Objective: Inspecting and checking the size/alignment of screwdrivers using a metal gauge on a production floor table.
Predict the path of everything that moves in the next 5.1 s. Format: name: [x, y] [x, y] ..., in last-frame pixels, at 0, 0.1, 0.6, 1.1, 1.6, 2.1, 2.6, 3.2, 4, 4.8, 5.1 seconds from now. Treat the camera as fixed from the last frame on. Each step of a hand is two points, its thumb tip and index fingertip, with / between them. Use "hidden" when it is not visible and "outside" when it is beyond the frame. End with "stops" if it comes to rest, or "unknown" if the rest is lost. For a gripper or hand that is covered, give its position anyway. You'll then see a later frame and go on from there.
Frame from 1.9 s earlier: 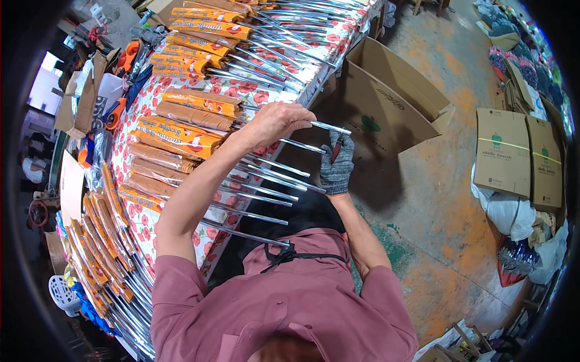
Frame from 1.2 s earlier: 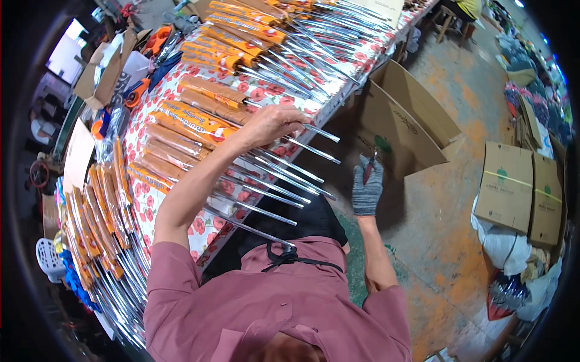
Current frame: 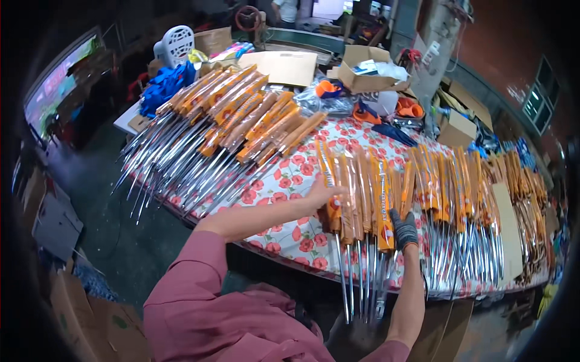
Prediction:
bunch of orange-sleeved umbrellas: [364, 222] [365, 219] [362, 198] [313, 183] [270, 157] [275, 157] [279, 157] [282, 165] [320, 170] stops
left hand: [344, 188]/[335, 177] [352, 186]/[336, 171] [370, 178]/[352, 164] [319, 172]/[308, 153] [266, 119]/[257, 99] [308, 130]/[309, 109] [313, 144]/[317, 129] [288, 129]/[288, 112] [350, 190]/[368, 177] [420, 237]/[445, 233] [420, 235]/[440, 233]
right hand: [395, 211]/[406, 213] [386, 209]/[396, 212] [374, 192]/[387, 198] [319, 187]/[330, 178] [295, 156]/[301, 156] [312, 182]/[323, 177] [295, 175]/[308, 164] [373, 247]/[381, 241] [311, 343]/[315, 343] [338, 331]/[339, 332] [374, 339]/[375, 339]

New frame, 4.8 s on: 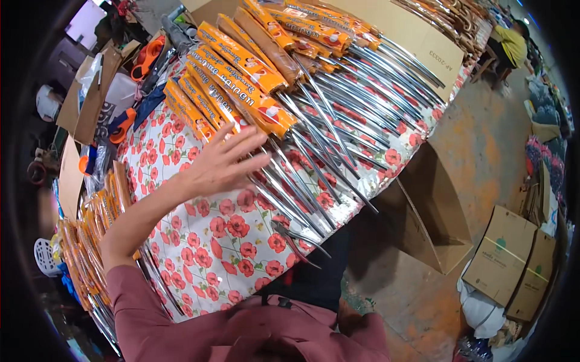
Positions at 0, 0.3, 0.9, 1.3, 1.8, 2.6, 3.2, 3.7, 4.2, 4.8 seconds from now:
red-handled pliers: [297, 242] [297, 242] [291, 236] [293, 250] [336, 251] [353, 265] [330, 275] [327, 275] [325, 280] [329, 282]
orange-sleeved umbrella with metal shaft: hidden hidden [232, 166] [217, 180] [233, 232] [232, 258] [234, 274] [235, 270] [235, 276] [221, 252]
left hand: [252, 187]/[268, 159] [251, 183]/[266, 161] [269, 163]/[288, 152] [272, 175]/[292, 161] [280, 232]/[296, 227] [277, 256]/[299, 248] [281, 264]/[301, 262] [280, 260]/[302, 263] [277, 265]/[302, 273] [243, 240]/[256, 228]
right hand: [331, 265]/[334, 263] [360, 254]/[362, 251] [300, 245]/[305, 233] [298, 254]/[303, 247] [317, 252]/[320, 242] [331, 266]/[334, 257] [318, 271]/[339, 255] [312, 268]/[332, 254] [311, 270]/[326, 260] [316, 272]/[327, 264]

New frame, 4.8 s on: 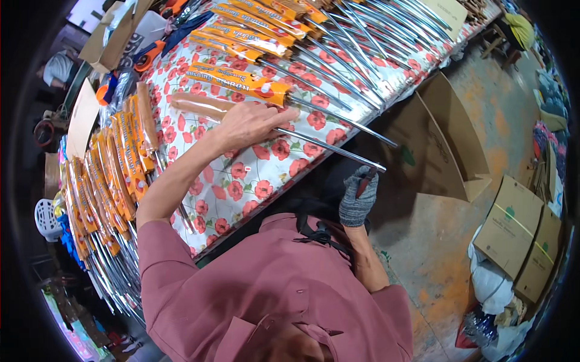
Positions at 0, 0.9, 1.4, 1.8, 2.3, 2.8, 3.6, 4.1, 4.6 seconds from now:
red-handled pliers: [364, 183] [379, 179] [364, 170] [363, 167] [362, 168] [361, 168] [362, 169] [363, 170] [359, 175]
orange-sleeved umbrella with metal shaft: [258, 123] [269, 129] stops
orange-sleeved umbrella with metal shaft: [285, 95] [294, 98] [295, 108] [293, 109] [297, 108] [292, 108] [286, 110] [281, 111] [279, 114]
left hand: [276, 133]/[294, 111] [353, 133]/[362, 125] [346, 142]/[353, 135] [342, 140]/[349, 134] [349, 145]/[353, 137] [348, 146]/[355, 139] [352, 147]/[348, 144] [349, 148]/[350, 144] [347, 154]/[346, 149]
right hand: [349, 177]/[359, 168] [363, 178]/[379, 166] [353, 169]/[369, 157] [350, 164]/[367, 153] [349, 163]/[368, 152] [347, 163]/[365, 151] [348, 162]/[366, 150] [348, 164]/[364, 150] [347, 171]/[352, 161]

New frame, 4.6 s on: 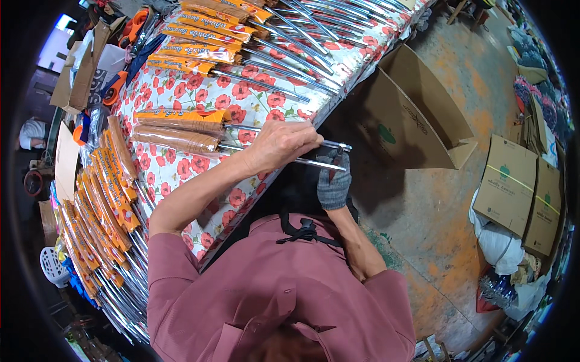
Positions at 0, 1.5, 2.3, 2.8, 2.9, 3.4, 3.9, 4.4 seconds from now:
red-handled pliers: [334, 164] [340, 152] [342, 155] [341, 155] [341, 155] [340, 158] [355, 179] [340, 159]
orange-sleeved umbrella with metal shaft: [231, 123] [221, 143] stops
orange-sleeved umbrella with metal shaft: [212, 70] [238, 114] [237, 116] [236, 116] [235, 116] [235, 117] [231, 128] [232, 120]
orange-sleeved umbrella with metal shaft: hidden [235, 66] [235, 66] [235, 66] [235, 66] [235, 66] [235, 66] [239, 94]
left hand: [314, 147]/[312, 142] [290, 126]/[290, 119] [304, 133]/[305, 124] [301, 133]/[303, 124] [301, 133]/[303, 125] [300, 133]/[301, 126] [291, 145]/[292, 137] [277, 110]/[277, 101]
right hand: [321, 163]/[325, 152] [326, 149]/[341, 134] [325, 152]/[342, 134] [326, 150]/[342, 131] [327, 150]/[342, 132] [323, 153]/[332, 148] [343, 172]/[352, 157] [327, 158]/[337, 143]

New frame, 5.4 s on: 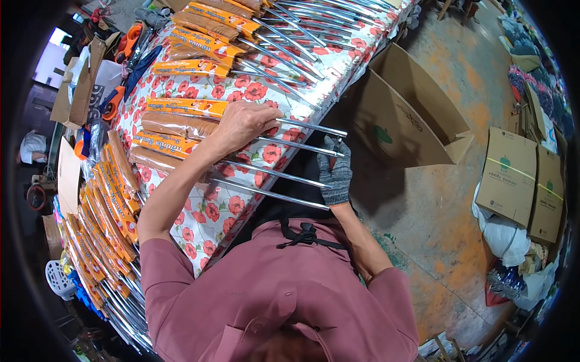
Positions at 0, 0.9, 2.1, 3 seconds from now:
orange-sleeved umbrella with metal shaft: [236, 112] [234, 114] [230, 129] [230, 129]
orange-sleeved umbrella with metal shaft: [237, 59] [237, 59] [238, 80] [248, 108]
left hand: [275, 125]/[277, 116] [276, 128]/[275, 121] [263, 99]/[286, 89] [285, 125]/[296, 116]

